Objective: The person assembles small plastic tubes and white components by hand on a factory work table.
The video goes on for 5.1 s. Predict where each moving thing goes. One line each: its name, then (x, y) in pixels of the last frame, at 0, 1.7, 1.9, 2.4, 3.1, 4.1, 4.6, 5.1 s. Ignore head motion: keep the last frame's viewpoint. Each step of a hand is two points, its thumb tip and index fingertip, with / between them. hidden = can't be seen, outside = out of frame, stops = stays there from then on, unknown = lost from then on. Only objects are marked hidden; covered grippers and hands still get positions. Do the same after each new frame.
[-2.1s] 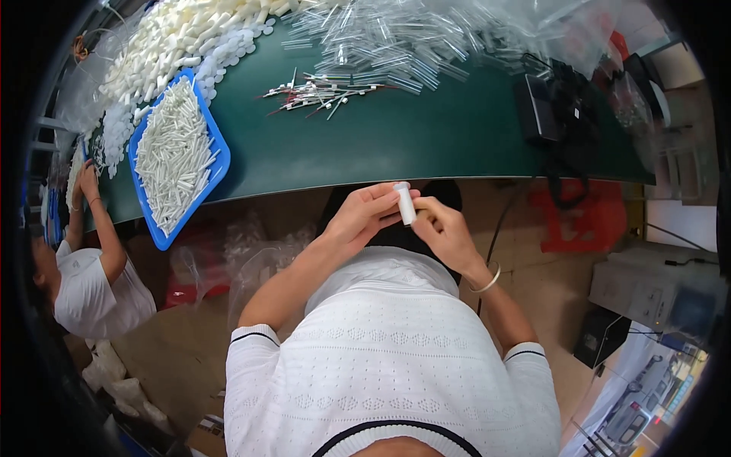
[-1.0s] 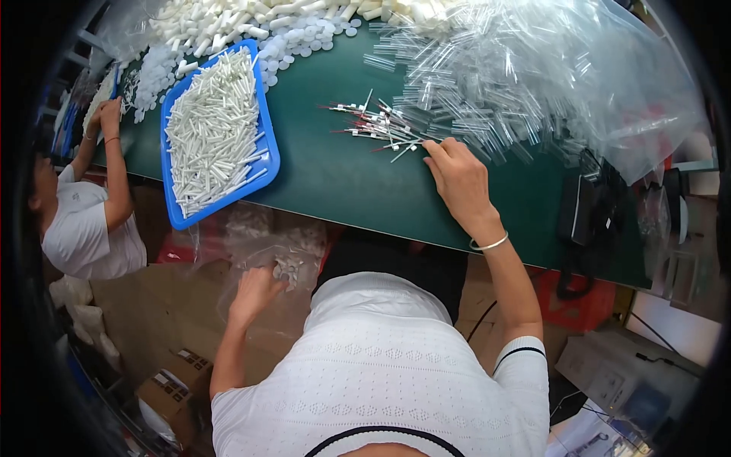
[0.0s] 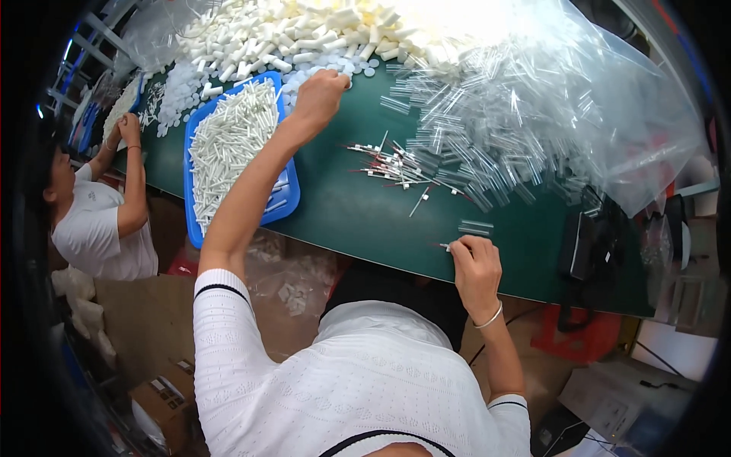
metal pin with white collar and red wires: (447, 247) (439, 275) (439, 275) (436, 278) (430, 277) (419, 285) (414, 288) (447, 260)
round translucent cap: hidden (416, 256) (414, 259) (413, 263) (416, 268) (417, 278) (421, 280) (458, 260)
left hand: (339, 88)/(340, 86) (405, 256)/(419, 244) (405, 258)/(418, 247) (404, 267)/(414, 250) (408, 275)/(416, 253) (413, 289)/(420, 271) (272, 199)/(270, 195) (394, 248)/(398, 236)
right hand: (455, 250)/(456, 245) (438, 277)/(441, 278) (437, 280)/(441, 282) (436, 280)/(440, 282) (429, 282)/(432, 283) (420, 280)/(409, 277) (425, 283)/(413, 271) (464, 266)/(455, 245)

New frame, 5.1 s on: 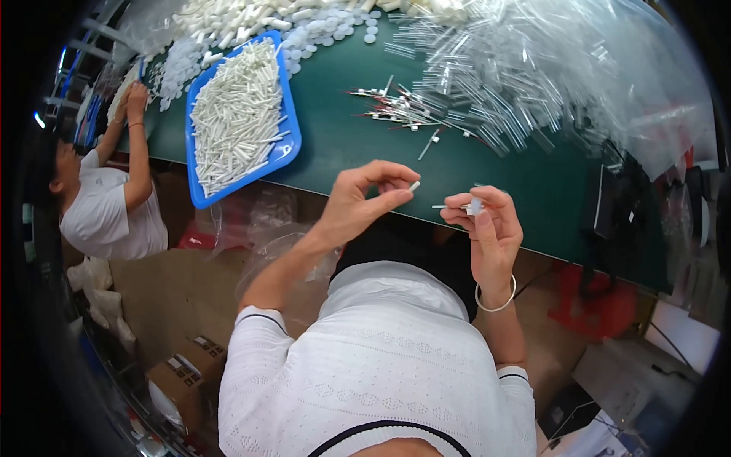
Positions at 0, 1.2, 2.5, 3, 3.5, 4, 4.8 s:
metal pin with white collar and red wires: (464, 207) (442, 202) (452, 184) (459, 215) hidden hidden hidden
clear plastic tube: (493, 195) (493, 195) (493, 195) (493, 195) (493, 195) (483, 194) (462, 239)
round translucent cap: (475, 207) hidden (467, 183) (471, 211) hidden hidden (487, 246)
thin white sleeve: (413, 186) (427, 199) (436, 184) (444, 213) hidden hidden hidden
white foam cylinder: hidden hidden (437, 180) (447, 207) (457, 231) (510, 225) (465, 240)
left hand: (405, 196)/(409, 183) (427, 204)/(432, 199) (429, 190)/(436, 181) (427, 212)/(435, 202) (450, 230)/(457, 215) (482, 205)/(495, 188) (451, 241)/(452, 236)
right hand: (483, 213)/(472, 190) (448, 202)/(448, 205) (473, 186)/(460, 174) (476, 214)/(465, 202) (470, 237)/(480, 225) (519, 226)/(520, 221) (474, 251)/(483, 232)

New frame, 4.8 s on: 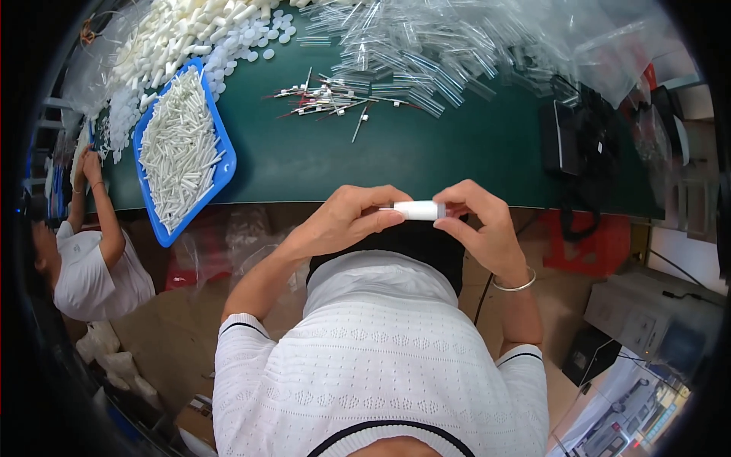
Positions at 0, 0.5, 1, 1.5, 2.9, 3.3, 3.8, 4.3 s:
clear plastic tube: (409, 210) (396, 234) (409, 247) (433, 226) (427, 226) (414, 230) (397, 238) (280, 278)
round translucent cap: (441, 210) (409, 232) (420, 231) (440, 208) (430, 205) (413, 209) (400, 217) hidden
white foam cylinder: (416, 210) (396, 232) (407, 243) (432, 226) (426, 225) (414, 230) (399, 240) (282, 279)
left hand: (401, 215)/(403, 210) (396, 224)/(387, 239) (414, 234)/(417, 241) (433, 212)/(439, 220) (426, 203)/(431, 206) (409, 209)/(425, 216) (396, 222)/(414, 227) (286, 266)/(288, 259)
right hand: (427, 220)/(432, 197) (414, 235)/(404, 222) (440, 236)/(438, 219) (441, 220)/(420, 220) (436, 210)/(417, 233) (422, 236)/(425, 229) (404, 253)/(407, 213) (372, 156)/(363, 130)

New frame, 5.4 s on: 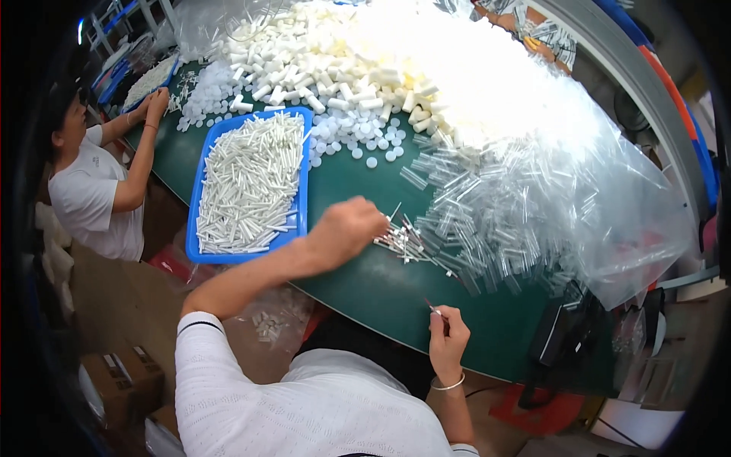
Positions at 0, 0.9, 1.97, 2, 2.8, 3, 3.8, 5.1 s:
metal pin with white collar and red wires: (439, 313) (413, 329) (406, 349) (406, 348) hidden hidden (429, 300) (425, 306)
round translucent cap: hidden (406, 320) (390, 327) (391, 329) (384, 337) (385, 337) (438, 302) (433, 308)
thin white sleeve: hidden hidden hidden hidden hidden hidden (381, 285) (411, 302)
left hand: (380, 232)/(382, 230) (402, 322)/(414, 315) (382, 326)/(397, 315) (383, 328)/(398, 316) (379, 346)/(387, 331) (377, 343)/(386, 327) (371, 290)/(377, 282) (364, 112)/(362, 109)
right hand: (432, 314)/(432, 313) (414, 332)/(405, 330) (410, 353)/(414, 361) (409, 352)/(413, 360) (382, 342)/(381, 336) (384, 343)/(379, 329) (434, 310)/(435, 288) (426, 314)/(434, 296)

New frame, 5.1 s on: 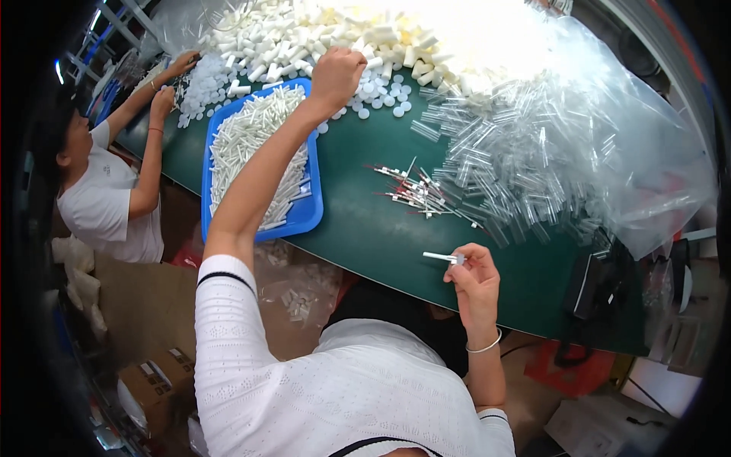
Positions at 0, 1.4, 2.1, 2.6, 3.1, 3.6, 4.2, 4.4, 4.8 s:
round translucent cap: (460, 260) (446, 278) (486, 291) (457, 307) (431, 322) (441, 321) (459, 310) (459, 310) (449, 311)
white foam cylinder: hidden (428, 270) (470, 280) (436, 296) (420, 318) (430, 333) (449, 324) (452, 325) (441, 326)
clear plastic tube: hidden hidden hidden (421, 291) (419, 318) (430, 333) (449, 324) (452, 325) (441, 326)
left hand: (363, 70)/(361, 67) (420, 276)/(427, 259) (428, 191)/(430, 180) (424, 301)/(433, 285) (418, 314)/(417, 319) (436, 326)/(435, 330) (454, 309)/(459, 314) (452, 306)/(457, 315) (443, 310)/(447, 317)
right hand: (454, 267)/(460, 248) (439, 284)/(447, 269) (461, 291)/(472, 277) (445, 301)/(448, 291) (432, 327)/(437, 322) (447, 331)/(445, 326) (464, 316)/(445, 327) (465, 317)/(445, 326) (453, 325)/(442, 324)

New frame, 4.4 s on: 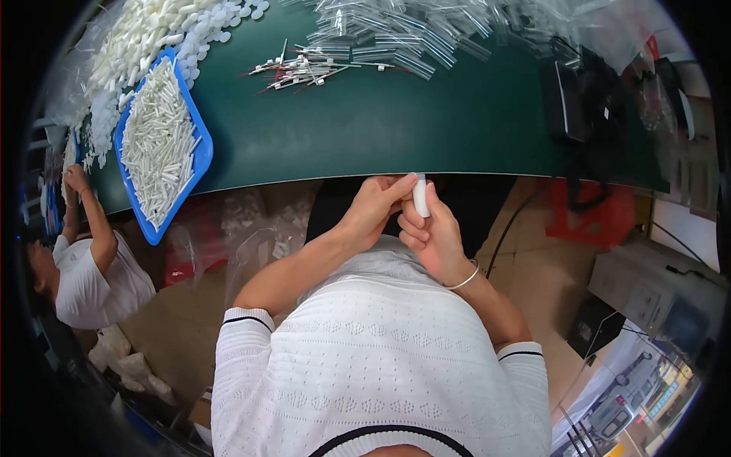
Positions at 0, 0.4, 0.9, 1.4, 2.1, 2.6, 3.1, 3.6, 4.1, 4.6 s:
round translucent cap: (420, 177) (406, 182) (382, 187) (369, 189) hidden hidden hidden hidden hidden hidden
white foam cylinder: (420, 199) (404, 204) (381, 212) (368, 216) hidden hidden hidden hidden hidden hidden
clear plastic tube: (420, 199) (404, 204) (381, 212) (368, 216) hidden hidden hidden hidden hidden hidden
metal pin with white collar and red wires: (380, 67) (380, 67) (380, 67) (380, 67) (393, 102) (399, 100) (382, 123) (360, 142) (360, 147) (345, 146)
round translucent cap: hidden hidden hidden hidden hidden hidden hidden (327, 124) (330, 136) (331, 143)
left hand: (410, 175)/(422, 184) (397, 182)/(407, 190) (375, 190)/(388, 194) (358, 202)/(375, 195) (360, 134)/(359, 121) (360, 119)/(355, 109) (263, 18)/(253, 13) (318, 128)/(330, 110) (320, 142)/(330, 120) (326, 152)/(335, 131)
right hand: (432, 183)/(410, 202) (418, 198)/(405, 202) (387, 229)/(387, 181) (371, 231)/(364, 180) (403, 118)/(401, 105) (386, 106)/(378, 95) (379, 129)/(371, 134) (364, 144)/(369, 151) (365, 153)/(372, 158) (351, 155)/(355, 154)

